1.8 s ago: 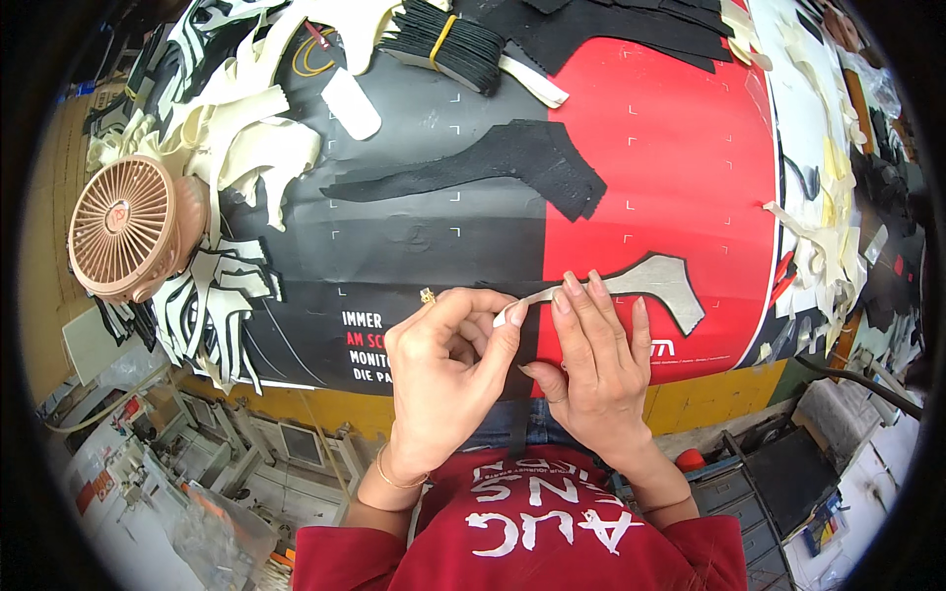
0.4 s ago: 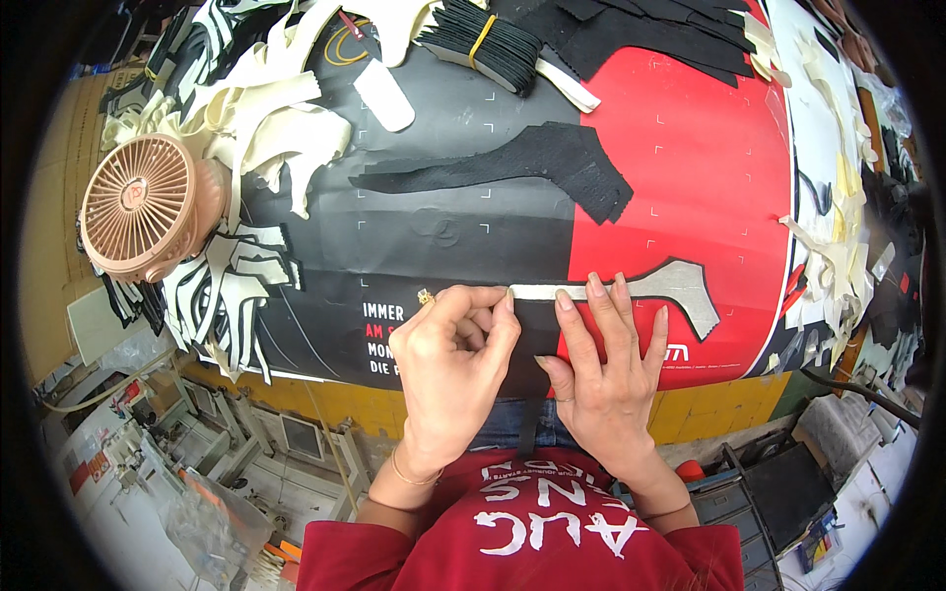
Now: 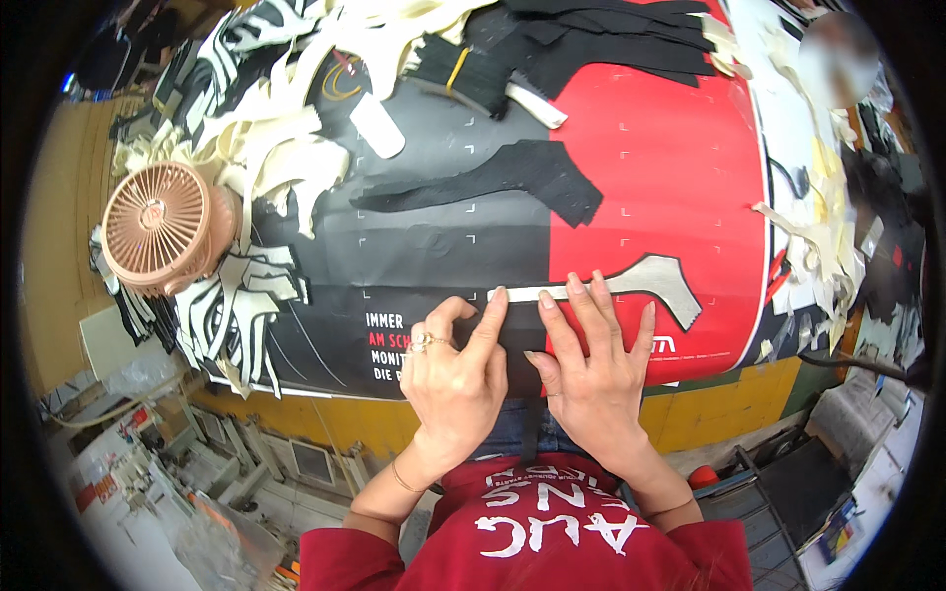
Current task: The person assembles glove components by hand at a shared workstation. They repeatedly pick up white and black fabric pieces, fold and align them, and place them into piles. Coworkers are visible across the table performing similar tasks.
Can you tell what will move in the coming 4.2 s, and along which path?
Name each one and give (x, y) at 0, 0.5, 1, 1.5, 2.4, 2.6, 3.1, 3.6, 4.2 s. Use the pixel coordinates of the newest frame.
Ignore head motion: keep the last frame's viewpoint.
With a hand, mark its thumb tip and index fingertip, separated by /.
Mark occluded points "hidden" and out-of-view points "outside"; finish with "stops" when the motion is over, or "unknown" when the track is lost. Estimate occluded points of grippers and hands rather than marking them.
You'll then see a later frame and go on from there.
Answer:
black fabric piece with white lining attached: (633, 279) (633, 279) (636, 260) (465, 304) (254, 294) stops
curved black fabric piece: (513, 167) (513, 167) (513, 167) (513, 167) (507, 140) (510, 136) (491, 136) (355, 311) (583, 256)
left hand: (483, 340)/(501, 291) (467, 324)/(485, 285) (632, 270)/(615, 223) (451, 293)/(437, 277) (562, 202)/(551, 172) (544, 197)/(544, 174) (513, 173)/(510, 161) (365, 353)/(367, 324) (623, 336)/(626, 282)
right hand: (530, 356)/(543, 300) (605, 316)/(638, 254) (645, 286)/(677, 231) (664, 279)/(692, 239) (593, 223)/(587, 179) (583, 224)/(581, 175) (587, 224)/(586, 178) (605, 235)/(609, 186) (806, 240)/(820, 240)

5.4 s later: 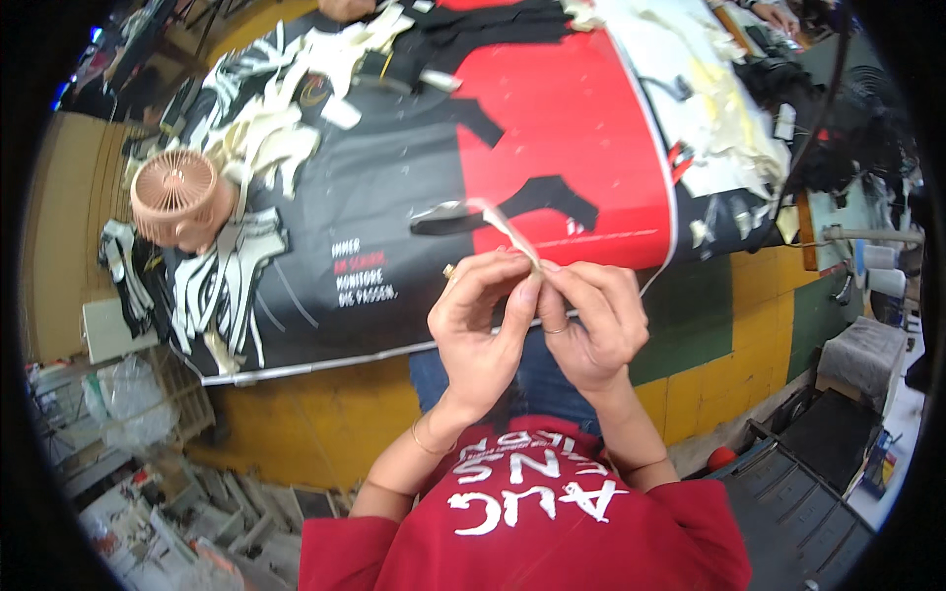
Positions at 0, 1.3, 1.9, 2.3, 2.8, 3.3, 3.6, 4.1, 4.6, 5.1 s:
curved white fabric piece: (520, 244) (537, 247) (541, 243) (544, 241) (534, 249) (405, 261) (421, 268) (554, 283) (537, 244) (542, 205)
pale yellow backing paper: (520, 244) (539, 250) (544, 247) (547, 245) (536, 253) (722, 130) hidden hidden hidden hidden
left hand: (531, 285)/(526, 264) (535, 300)/(536, 281) (536, 293)/(540, 277) (535, 293)/(538, 279) (536, 294)/(537, 283) (363, 303)/(389, 300) (422, 324)/(427, 317) (519, 319)/(491, 275) (527, 251)/(522, 228) (526, 209)/(520, 201)
right hand: (540, 275)/(550, 258) (550, 307)/(551, 279) (554, 302)/(554, 278) (550, 305)/(552, 281) (551, 295)/(555, 283) (729, 149)/(733, 147) (651, 193)/(676, 146) (561, 298)/(529, 284) (564, 254)/(577, 210) (566, 211)/(579, 194)

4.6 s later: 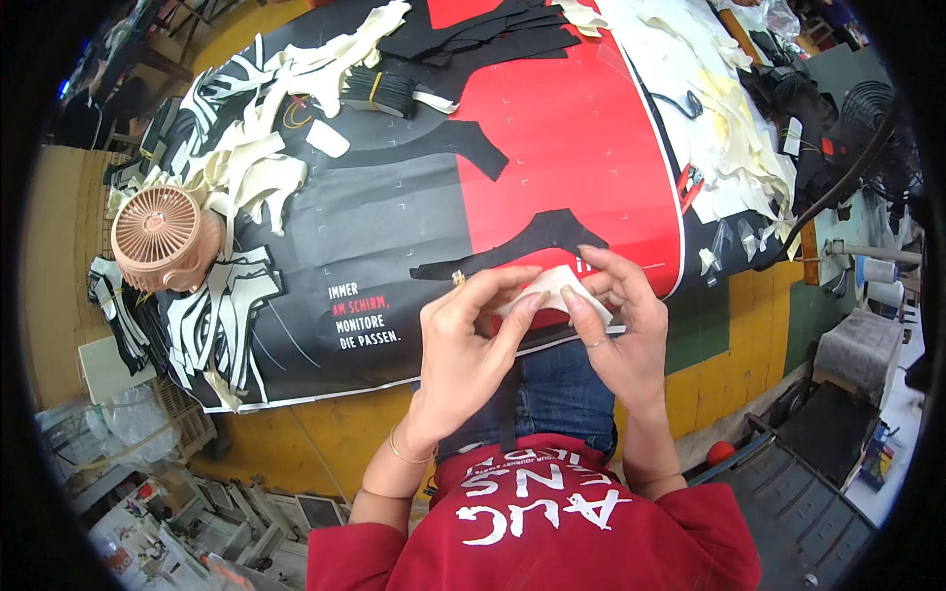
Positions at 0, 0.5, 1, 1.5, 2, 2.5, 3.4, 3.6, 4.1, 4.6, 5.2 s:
curved white fabric piece: (544, 287) (547, 238) (546, 240) (549, 241) (552, 239) (554, 241) (553, 235) (539, 237) (534, 241) (540, 231) (561, 234)
left hand: (535, 296)/(529, 270) (530, 243)/(525, 235) (527, 251)/(526, 240) (528, 266)/(540, 237) (527, 263)/(539, 237) (528, 261)/(540, 236) (541, 248)/(537, 229) (523, 253)/(522, 228) (467, 253)/(460, 251) (520, 282)/(513, 267) (532, 308)/(529, 271)
right hand: (572, 295)/(586, 248) (571, 242)/(585, 224) (570, 247)/(585, 222) (574, 244)/(599, 219) (597, 252)/(624, 217) (603, 258)/(621, 230) (551, 311)/(568, 250) (526, 300)/(546, 229) (520, 303)/(533, 242) (523, 297)/(539, 242) (582, 225)/(575, 227)

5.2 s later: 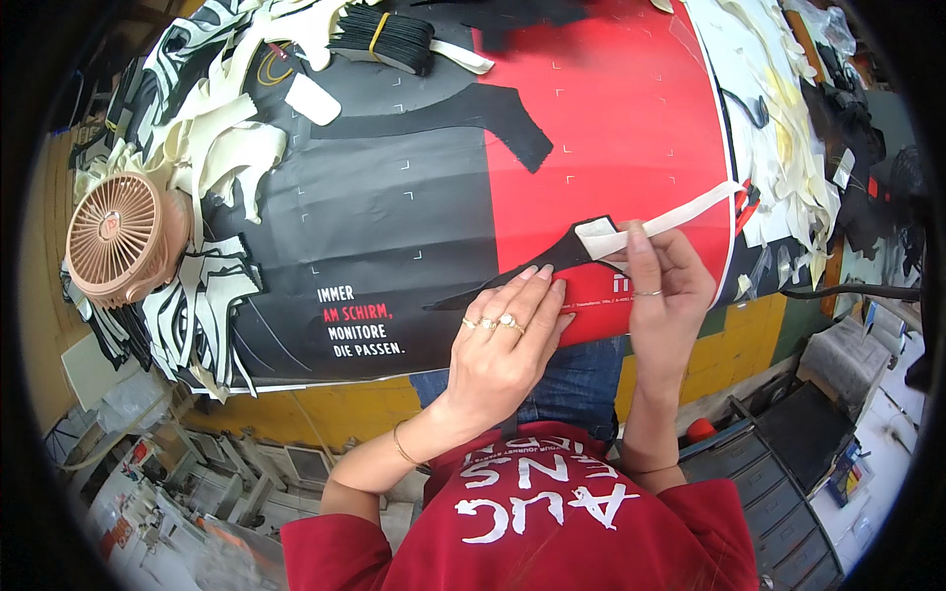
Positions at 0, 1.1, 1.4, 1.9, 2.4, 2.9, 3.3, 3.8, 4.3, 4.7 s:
curved white fabric piece: (602, 241) (582, 243) (573, 236) (568, 232) (567, 230) (564, 234) (564, 234) (570, 238) (570, 238) (574, 245)
left hand: (555, 317)/(560, 282) (563, 261)/(549, 256) (545, 253)/(538, 253) (537, 249)/(525, 258) (542, 252)/(524, 263) (511, 267)/(480, 285) (511, 267)/(484, 289) (492, 282)/(487, 287) (516, 337)/(490, 284) (504, 341)/(484, 288)
right hand: (628, 236)/(618, 234) (587, 321)/(576, 309) (596, 298)/(585, 250) (578, 291)/(571, 242) (578, 294)/(563, 242) (580, 293)/(561, 243) (581, 292)/(562, 242) (519, 313)/(532, 267) (525, 293)/(529, 272) (549, 280)/(558, 272)

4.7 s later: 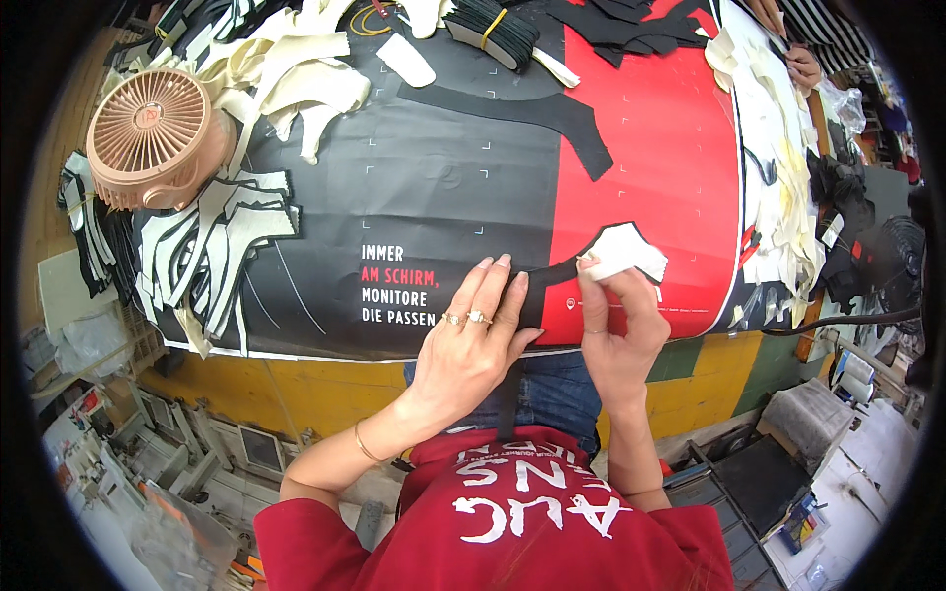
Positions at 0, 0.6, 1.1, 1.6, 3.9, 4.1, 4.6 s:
left hand: (524, 336)/(522, 279) (524, 341)/(524, 282) (515, 344)/(504, 288) (502, 297)/(490, 288) (592, 268)/(578, 251) (582, 260)/(574, 235) (590, 252)/(574, 251)
right hand: (584, 280)/(592, 274) (557, 290)/(562, 279) (533, 309)/(543, 272) (543, 308)/(573, 264) (615, 301)/(621, 258) (605, 314)/(610, 267) (591, 309)/(603, 262)

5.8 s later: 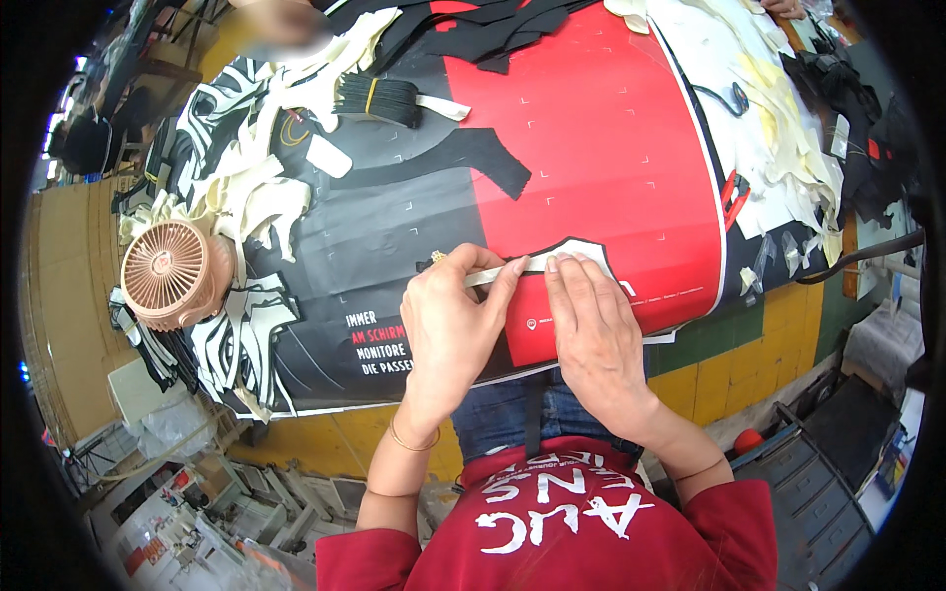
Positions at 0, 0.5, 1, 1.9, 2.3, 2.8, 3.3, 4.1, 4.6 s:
curved black fabric piece: (556, 254) (556, 254) (556, 254) (556, 254) (556, 254) (556, 254) (556, 254) (584, 254) (589, 223)
curved white fabric piece: (562, 254) (563, 256) (563, 255) (570, 258) (569, 258) (567, 260) (568, 258) (587, 243) (595, 209)
left hand: (514, 259)/(489, 270) (509, 256)/(491, 270) (511, 257)/(489, 270) (479, 276)/(458, 285) (480, 275)/(460, 284) (455, 273)/(442, 283) (441, 272)/(421, 280) (443, 306)/(426, 277) (505, 329)/(506, 311)
right hand: (564, 314)/(556, 265) (559, 312)/(542, 262) (569, 312)/(526, 269) (576, 306)/(531, 273) (542, 316)/(505, 282) (542, 316)/(503, 283) (542, 315)/(503, 284) (542, 308)/(534, 281) (555, 300)/(546, 278)

